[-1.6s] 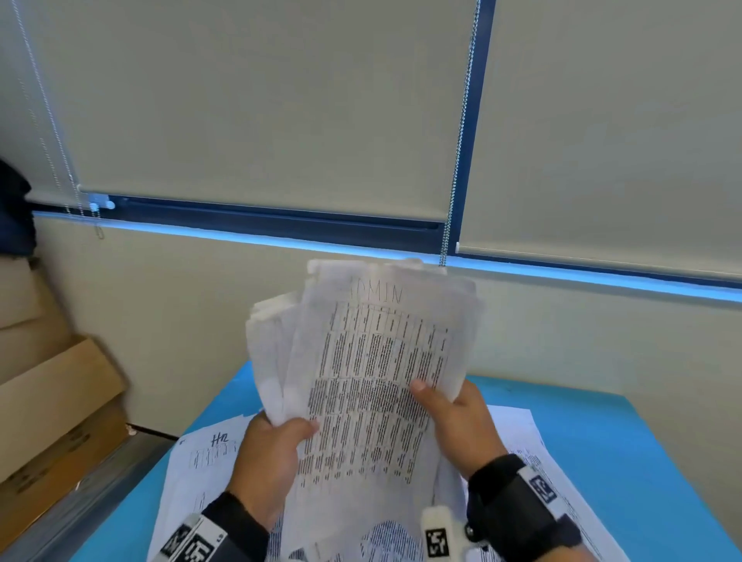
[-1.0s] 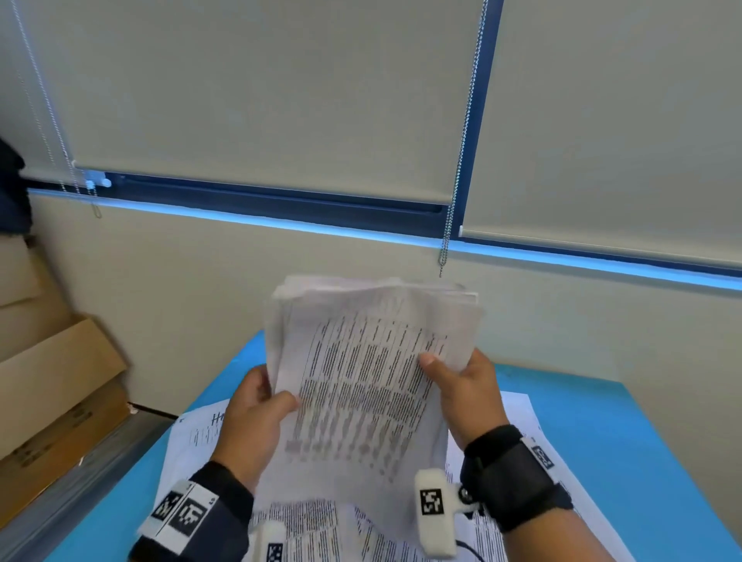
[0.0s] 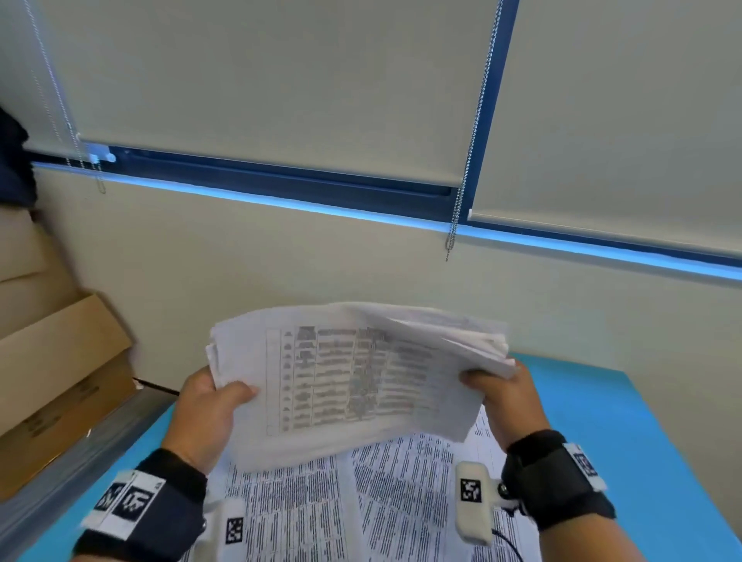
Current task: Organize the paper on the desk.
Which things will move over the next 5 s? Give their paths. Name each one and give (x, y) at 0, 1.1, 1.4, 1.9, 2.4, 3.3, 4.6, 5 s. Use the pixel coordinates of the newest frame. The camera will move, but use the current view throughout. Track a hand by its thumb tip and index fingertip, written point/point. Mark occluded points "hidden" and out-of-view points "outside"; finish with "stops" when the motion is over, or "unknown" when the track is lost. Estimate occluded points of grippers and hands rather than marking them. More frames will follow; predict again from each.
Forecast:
stack of printed papers: (354, 380) (355, 397) (366, 366) (341, 401) (288, 411) (279, 431) stops
printed sheets marked RECEPTION: (403, 498) (403, 498) (403, 498) (403, 498) (403, 498) (404, 478) (470, 550) (471, 546)
left hand: (251, 391)/(261, 373) (337, 383)/(344, 342) (302, 340)/(306, 344) (306, 409)/(303, 396) (257, 432)/(263, 417) (251, 452)/(263, 440) (252, 453)/(266, 442) (251, 453)/(269, 442)
right hand: (459, 379)/(456, 359) (437, 342)/(416, 330) (466, 328)/(492, 296) (401, 418)/(386, 384) (455, 388)/(447, 381) (471, 400)/(461, 403) (472, 470)/(471, 445) (524, 475)/(519, 464)

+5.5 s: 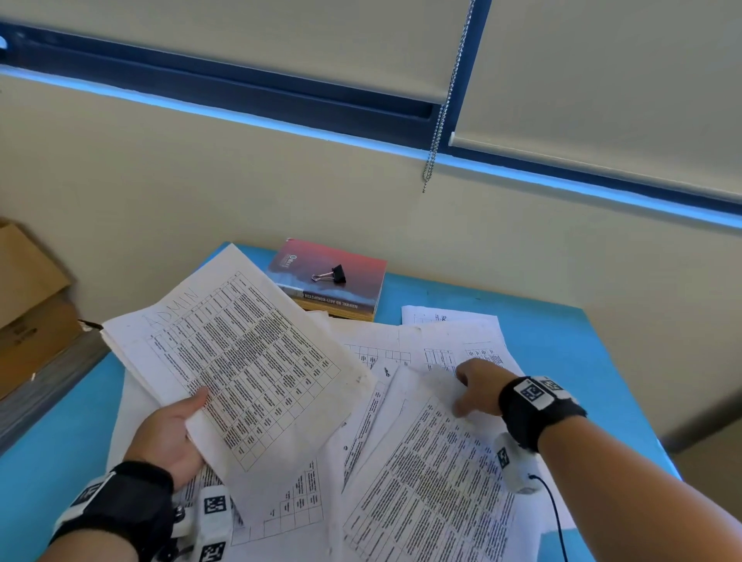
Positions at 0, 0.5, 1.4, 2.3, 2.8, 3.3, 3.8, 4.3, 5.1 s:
stack of printed papers: (238, 365) (247, 370) (278, 313) (350, 343) (241, 352) stops
printed sheets marked RECEPTION: (435, 481) (431, 483) (433, 360) (380, 347) hidden hidden hidden hidden hidden
printed sheets marked IT: hidden hidden hidden (391, 499) (391, 499) (380, 422) (404, 415) (441, 415) (443, 412)
left hand: (213, 392)/(231, 383) (212, 393)/(223, 377) (254, 306)/(261, 309) (307, 345)/(312, 336) (217, 385)/(216, 367) (216, 395)/(225, 364) (213, 396)/(221, 364) (219, 392)/(228, 361) (219, 392)/(226, 363)
right hand: (454, 412)/(462, 393) (448, 427)/(446, 409) (465, 247)/(453, 232) (379, 238)/(403, 219) (446, 302)/(455, 301) (358, 345)/(372, 322) (416, 348)/(412, 333) (422, 350)/(431, 332) (414, 362)/(425, 336)

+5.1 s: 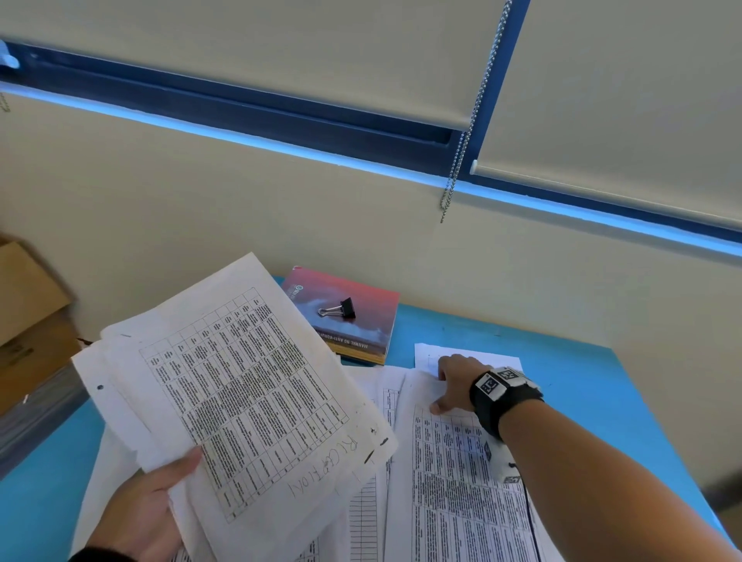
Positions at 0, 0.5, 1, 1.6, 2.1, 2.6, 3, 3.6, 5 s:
printed sheets marked IT: (464, 481) (482, 494) (497, 510) (506, 492) (509, 480) (507, 479) (505, 472) (502, 465) (526, 483)
left hand: (206, 454)/(217, 418) (204, 452)/(212, 418) (207, 454)/(218, 423) (205, 454)/(219, 421) (204, 447)/(200, 416) (205, 451)/(216, 421) (206, 452)/(217, 421) (208, 451)/(215, 425) (204, 452)/(209, 420)
right hand: (428, 412)/(441, 379) (464, 402)/(469, 394) (479, 442)/(473, 412) (468, 413)/(471, 398) (471, 420)/(465, 391) (470, 418)/(459, 396) (465, 425)/(453, 387) (468, 423)/(475, 395) (511, 423)/(511, 415)

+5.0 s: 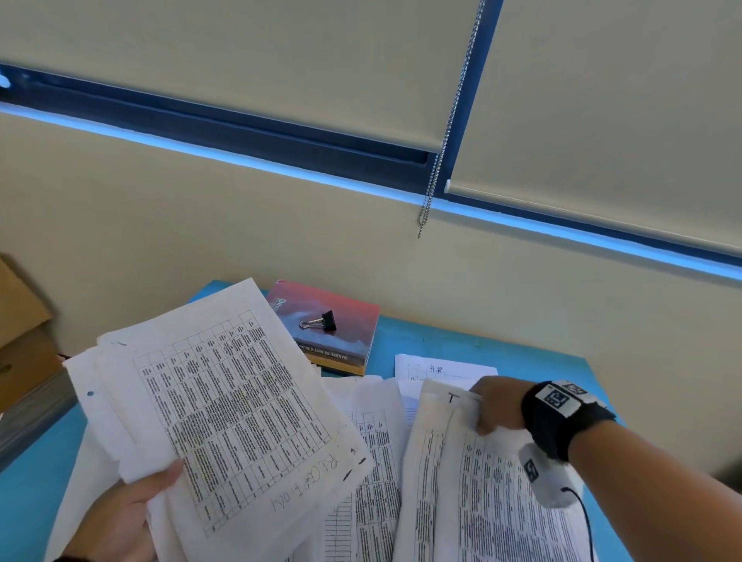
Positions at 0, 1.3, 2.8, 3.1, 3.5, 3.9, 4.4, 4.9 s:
stack of printed papers: (224, 419) (245, 464) (325, 417) (357, 313) (276, 370) (318, 428) (308, 431) (300, 432)
printed sheets marked IT: (493, 487) (416, 429) hidden hidden hidden hidden hidden hidden
left hand: (183, 464)/(189, 432) (282, 353)/(329, 360) (252, 420)/(258, 404) (236, 410)/(218, 378) (156, 398)/(156, 352) (190, 437)/(195, 400) (190, 434)/(208, 411) (186, 437)/(194, 398)
right hand: (484, 430)/(483, 422) (434, 267)/(431, 272) (392, 391)/(395, 394) (438, 345)/(433, 315) (459, 393)/(460, 361) (451, 428)/(443, 396) (446, 410)/(455, 375) (453, 405)/(449, 354)

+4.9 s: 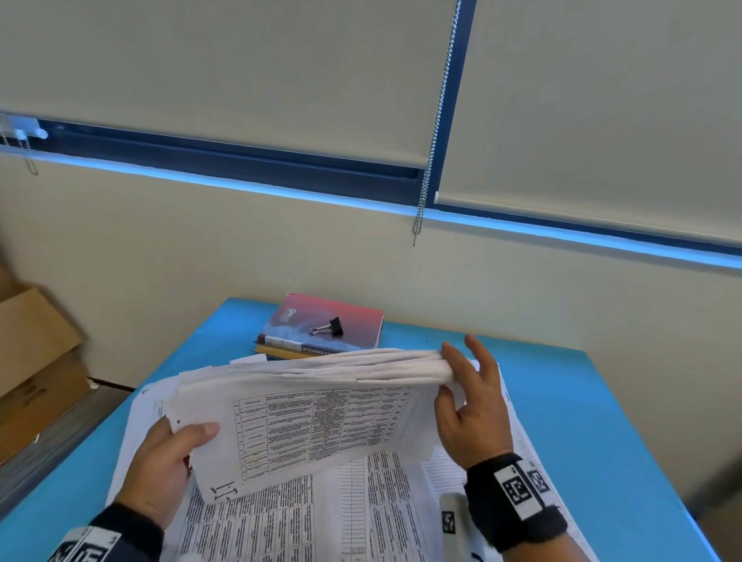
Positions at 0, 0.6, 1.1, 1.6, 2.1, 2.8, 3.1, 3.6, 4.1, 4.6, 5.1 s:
stack of printed papers: (313, 417) (316, 412) (328, 414) (328, 417) (329, 405) (333, 401) (323, 399) (312, 388) (281, 406) stops
ruled stock card sheets: (452, 473) (452, 473) (452, 473) (452, 473) (452, 473) (452, 473) (452, 473) (452, 473) (452, 473) (430, 398) (441, 386)
left hand: (216, 423)/(220, 393) (224, 420)/(226, 394) (214, 405)/(225, 392) (211, 394)/(205, 353) (305, 361)/(290, 370) (291, 410)/(287, 398) (290, 429)/(282, 407) (264, 407)/(269, 406) (255, 437)/(248, 420) (260, 440)/(250, 425) (255, 442)/(247, 432)
right hand: (447, 389)/(441, 343) (450, 385)/(447, 336) (455, 411)/(437, 376) (441, 407)/(427, 393) (430, 336)/(442, 340) (386, 420)/(374, 408) (382, 430)/(369, 412) (384, 422)/(372, 402) (442, 394)/(427, 376) (436, 394)/(441, 382) (469, 367)/(464, 365)

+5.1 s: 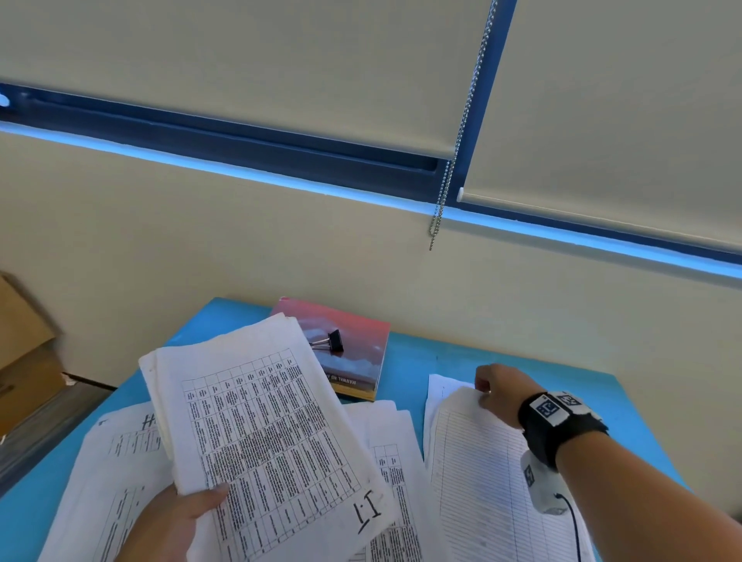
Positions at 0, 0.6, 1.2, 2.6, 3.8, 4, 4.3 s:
stack of printed papers: (264, 443) (264, 444) (262, 445) (258, 447) (396, 377) (467, 435) (422, 427)
ruled stock card sheets: (493, 481) (487, 495) (527, 505) (551, 545) hidden hidden hidden
left hand: (232, 484)/(225, 467) (229, 485)/(221, 467) (232, 483)/(222, 464) (233, 486)/(230, 461) (345, 384)/(369, 396) (371, 440)/(371, 399) (327, 443)/(333, 422)
right hand: (491, 397)/(485, 396) (478, 425)/(472, 416) (531, 419)/(517, 411) (525, 447)/(530, 435) (522, 154)/(503, 145) (500, 205)/(508, 194) (503, 239)/(535, 170)

